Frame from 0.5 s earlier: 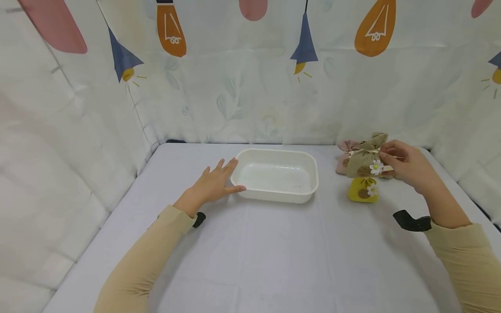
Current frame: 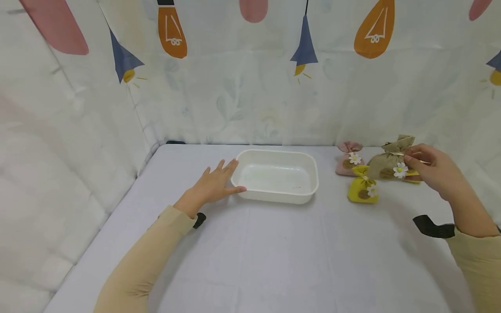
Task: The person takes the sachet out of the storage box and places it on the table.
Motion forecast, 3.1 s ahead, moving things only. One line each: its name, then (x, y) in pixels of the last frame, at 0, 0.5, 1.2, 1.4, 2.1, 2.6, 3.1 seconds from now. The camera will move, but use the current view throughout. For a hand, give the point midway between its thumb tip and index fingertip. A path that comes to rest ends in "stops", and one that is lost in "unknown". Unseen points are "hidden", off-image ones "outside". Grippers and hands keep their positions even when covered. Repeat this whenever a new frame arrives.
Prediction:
beige burlap sachet with white flower: (389, 164) (406, 172) (406, 185) (406, 187) (405, 192) stops
right hand: (400, 158) (422, 167) (420, 181) (420, 183) (417, 189) stops

